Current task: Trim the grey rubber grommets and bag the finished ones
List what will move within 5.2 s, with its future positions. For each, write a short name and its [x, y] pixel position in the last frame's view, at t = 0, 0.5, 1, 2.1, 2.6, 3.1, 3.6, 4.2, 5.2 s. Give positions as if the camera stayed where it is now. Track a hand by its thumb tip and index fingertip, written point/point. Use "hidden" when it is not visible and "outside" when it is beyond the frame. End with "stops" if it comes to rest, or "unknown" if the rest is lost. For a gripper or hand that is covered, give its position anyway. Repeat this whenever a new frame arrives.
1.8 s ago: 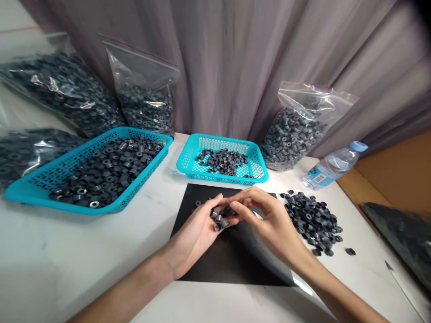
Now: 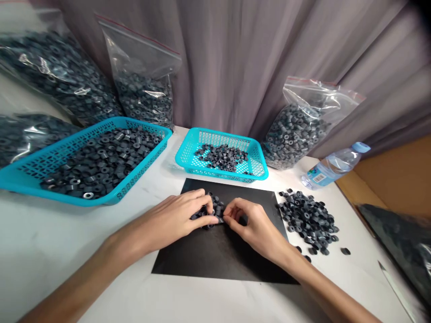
first handful of grey rubber grommets: [199, 214] [202, 204] [214, 213] [218, 222] [220, 224] [223, 221] [225, 213] [221, 214] [212, 216]
left hand: [216, 217]/[212, 220] [214, 186]/[215, 197] [225, 199]/[234, 204] [224, 198]/[234, 211] [231, 202]/[239, 218] [233, 199]/[240, 217] [232, 204]/[226, 226] [229, 195]/[236, 215] [220, 195]/[228, 208]
right hand: [228, 218]/[225, 219] [236, 210]/[241, 204] [242, 208]/[248, 201] [237, 214]/[234, 215] [234, 207]/[237, 212] [240, 209]/[238, 211] [240, 207]/[236, 215] [247, 197]/[242, 194] [258, 189]/[253, 188]

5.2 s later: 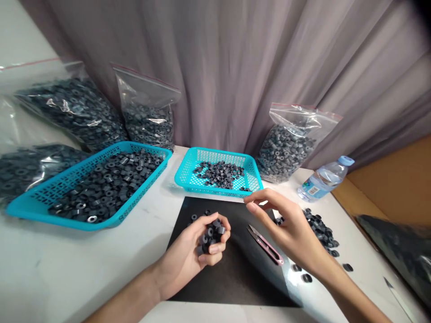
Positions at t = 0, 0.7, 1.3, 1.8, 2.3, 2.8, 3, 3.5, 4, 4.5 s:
first handful of grey rubber grommets: [211, 236] [256, 164] [340, 167] [322, 211] [317, 219] [307, 87] hidden hidden hidden hidden
small pile of grey rubber grommets: [201, 216] [201, 216] [201, 216] [201, 216] [201, 216] [201, 216] [201, 216] [201, 216] [201, 216] [206, 231]
pink thread snips: [266, 246] [266, 246] [266, 246] [266, 246] [266, 246] [266, 246] [255, 226] [261, 229] [262, 228] [276, 257]
left hand: [219, 215]/[226, 227] [270, 151]/[267, 164] [362, 154]/[344, 174] [336, 192]/[327, 210] [330, 201]/[323, 216] [324, 85]/[314, 96] [332, 91]/[327, 89] [315, 114]/[316, 110] [309, 125]/[303, 135] [217, 248]/[214, 209]
right hand: [252, 209]/[248, 207] [281, 224]/[272, 220] [344, 210]/[346, 198] [337, 217]/[337, 207] [332, 219]/[321, 213] [292, 219]/[281, 218] [274, 228]/[265, 231] [272, 229]/[260, 228] [272, 239]/[265, 238] [224, 222]/[218, 211]

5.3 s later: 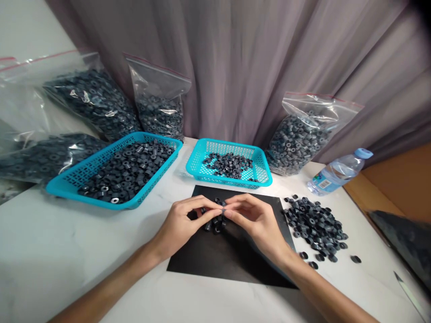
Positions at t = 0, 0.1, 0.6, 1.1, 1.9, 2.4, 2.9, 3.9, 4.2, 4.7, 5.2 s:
second handful of grey rubber grommets: hidden hidden [200, 198] [203, 203] [207, 211] [198, 213] [190, 206] [202, 210] [199, 214] [196, 212] [189, 205]
left hand: [221, 212]/[223, 213] [216, 205]/[215, 209] [203, 203]/[204, 192] [195, 196]/[204, 197] [206, 204]/[212, 209] [202, 192]/[210, 203] [203, 216]/[198, 213] [201, 204]/[207, 205] [198, 199]/[206, 201] [202, 198]/[206, 203] [197, 195]/[196, 200]
right hand: [227, 214]/[227, 205] [228, 210]/[229, 205] [213, 211]/[206, 206] [215, 201]/[213, 204] [221, 201]/[218, 202] [211, 197]/[199, 194] [217, 207]/[215, 206] [205, 213]/[192, 206] [205, 211]/[192, 199] [215, 196]/[203, 195] [217, 206]/[210, 199]

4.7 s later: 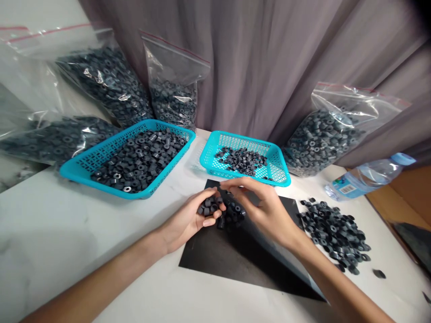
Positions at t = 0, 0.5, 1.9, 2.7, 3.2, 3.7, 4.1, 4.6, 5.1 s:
second handful of grey rubber grommets: [210, 205] [204, 199] [206, 189] [214, 201] [213, 201] [216, 204] [216, 206] [211, 216] [211, 211]
left hand: [216, 192]/[221, 197] [213, 188]/[211, 194] [214, 185]/[211, 191] [229, 203]/[230, 202] [225, 199]/[230, 200] [224, 195]/[230, 206] [225, 194]/[227, 207] [218, 201]/[218, 206] [217, 198]/[222, 201]
right hand: [235, 191]/[221, 189] [232, 201]/[225, 194] [231, 197]/[231, 201] [238, 198]/[237, 199] [240, 198]/[237, 195] [239, 196]/[235, 194] [237, 195]/[235, 193] [218, 210]/[207, 205] [219, 199]/[219, 196]

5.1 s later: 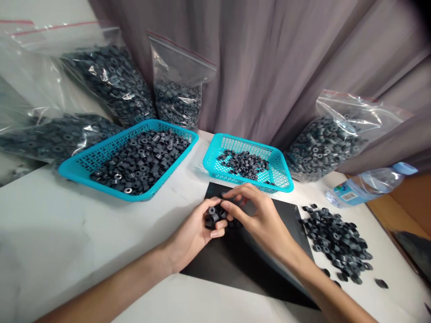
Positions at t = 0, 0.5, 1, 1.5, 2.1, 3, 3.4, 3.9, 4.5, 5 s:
second handful of grey rubber grommets: [215, 215] [198, 197] [210, 194] [218, 217] [213, 210] [204, 200] [206, 197] [203, 196] [205, 194] [206, 192]
left hand: [222, 202]/[226, 205] [208, 185]/[208, 189] [218, 193]/[216, 205] [238, 229]/[224, 225] [234, 211]/[227, 217] [217, 198]/[210, 205] [219, 196]/[213, 202] [213, 185]/[209, 193] [221, 193]/[214, 201] [218, 189]/[209, 198]
right hand: [225, 203]/[224, 200] [264, 214]/[265, 214] [244, 230]/[235, 216] [249, 220]/[247, 221] [250, 214]/[249, 215] [236, 222]/[235, 219] [242, 214]/[242, 215] [236, 220]/[232, 209] [224, 214]/[222, 216] [275, 211]/[276, 215]

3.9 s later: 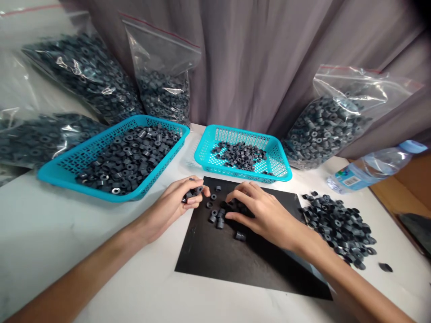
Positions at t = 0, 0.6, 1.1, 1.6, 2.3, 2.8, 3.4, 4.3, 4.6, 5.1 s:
second handful of grey rubber grommets: [193, 193] [196, 191] [197, 189] [208, 196] [201, 185] [192, 184] [192, 184] [196, 196] [192, 190] [188, 191]
left hand: [203, 181]/[199, 189] [212, 189]/[205, 198] [209, 185]/[200, 195] [219, 195]/[213, 200] [215, 181]/[207, 192] [208, 180]/[200, 191] [209, 180]/[198, 190] [211, 183]/[202, 189] [205, 179]/[195, 187] [201, 179]/[190, 188]
right hand: [230, 216]/[226, 204] [218, 210]/[216, 212] [270, 204]/[272, 208] [276, 205]/[271, 201] [252, 207]/[250, 204] [227, 194]/[227, 197] [228, 189]/[230, 196] [262, 197]/[266, 204] [264, 205]/[269, 203] [203, 223]/[207, 188]

